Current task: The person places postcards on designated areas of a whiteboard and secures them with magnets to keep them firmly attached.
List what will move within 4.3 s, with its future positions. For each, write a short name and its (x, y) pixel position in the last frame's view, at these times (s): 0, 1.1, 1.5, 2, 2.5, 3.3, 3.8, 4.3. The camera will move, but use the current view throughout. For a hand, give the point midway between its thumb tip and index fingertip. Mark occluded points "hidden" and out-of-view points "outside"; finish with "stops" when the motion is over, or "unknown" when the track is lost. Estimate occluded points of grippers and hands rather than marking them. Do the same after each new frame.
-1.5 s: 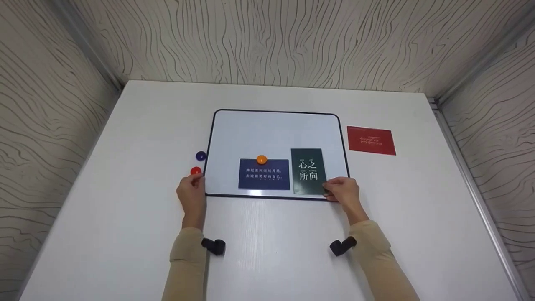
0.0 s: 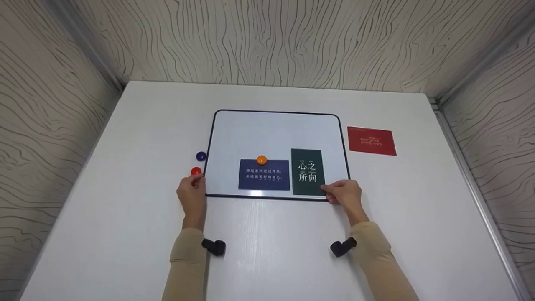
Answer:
red round magnet: (196, 171) (196, 171) (196, 171) (196, 172) (195, 172) (205, 167) (226, 168) (241, 166)
left hand: (211, 184) (204, 178) (204, 175) (205, 176) (205, 177) (215, 173) (234, 175) (250, 172)
right hand: (332, 195) (360, 191) stops

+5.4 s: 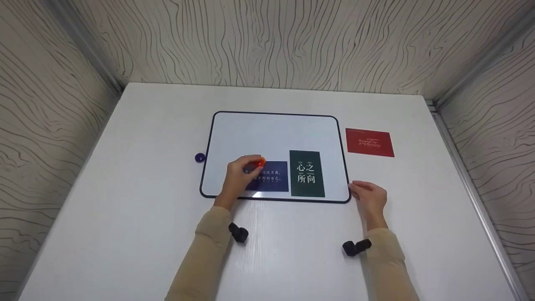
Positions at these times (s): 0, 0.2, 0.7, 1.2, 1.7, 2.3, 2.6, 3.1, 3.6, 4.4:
red round magnet: (261, 163) (264, 163) (274, 159) (285, 159) (294, 158) (299, 156) (302, 153) (301, 152) (301, 151) (306, 152)
left hand: (269, 171) (272, 170) (282, 166) (294, 166) (303, 165) (309, 164) (311, 160) (310, 158) (310, 156) (314, 158)
right hand: (358, 190) (359, 190) (358, 190) (358, 190) (348, 189) (319, 195) (317, 198) stops

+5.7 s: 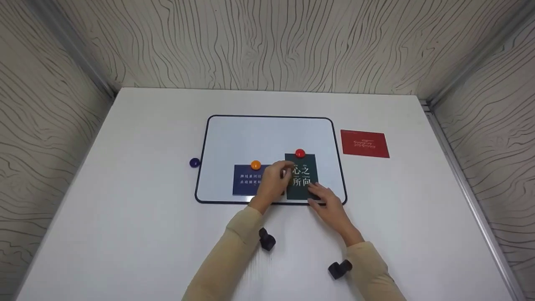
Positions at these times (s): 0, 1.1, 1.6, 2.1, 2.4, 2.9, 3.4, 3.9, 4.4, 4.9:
left hand: (299, 174) (231, 178) (208, 183) stops
right hand: (315, 200) (325, 193) (341, 185) (355, 178) (362, 174) (372, 170) (387, 166) (394, 162) (388, 162) (389, 162)

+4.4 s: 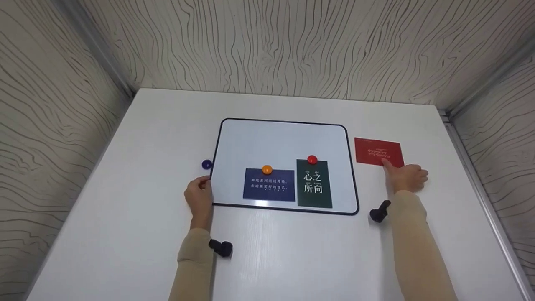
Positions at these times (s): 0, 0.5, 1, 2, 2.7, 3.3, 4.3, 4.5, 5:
red postcard: (379, 152) (379, 153) (382, 154) (391, 155) (384, 155) (359, 163) (343, 171) (343, 174) (335, 179)
right hand: (403, 172) (404, 173) (406, 172) (418, 173) (413, 170) (392, 170) (369, 165) (367, 167) (356, 172)

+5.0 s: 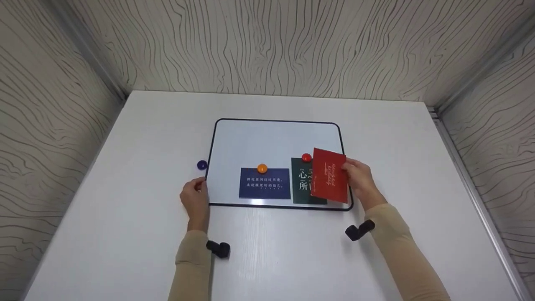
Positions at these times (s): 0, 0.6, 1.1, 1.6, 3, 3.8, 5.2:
red postcard: (329, 176) (322, 177) (310, 174) (298, 173) (288, 159) (273, 152) (269, 150)
right hand: (350, 169) (338, 169) (326, 174) (314, 173) (312, 163) (297, 162) (294, 162)

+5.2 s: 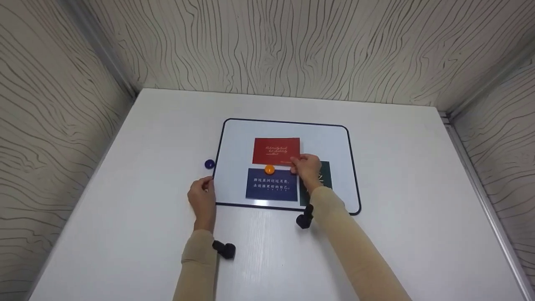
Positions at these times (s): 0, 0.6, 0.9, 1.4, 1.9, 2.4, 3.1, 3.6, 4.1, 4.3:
right hand: (301, 164) (302, 166) (301, 167) (301, 168) (301, 168) (301, 168) (305, 172) (319, 180) (349, 183) (356, 185)

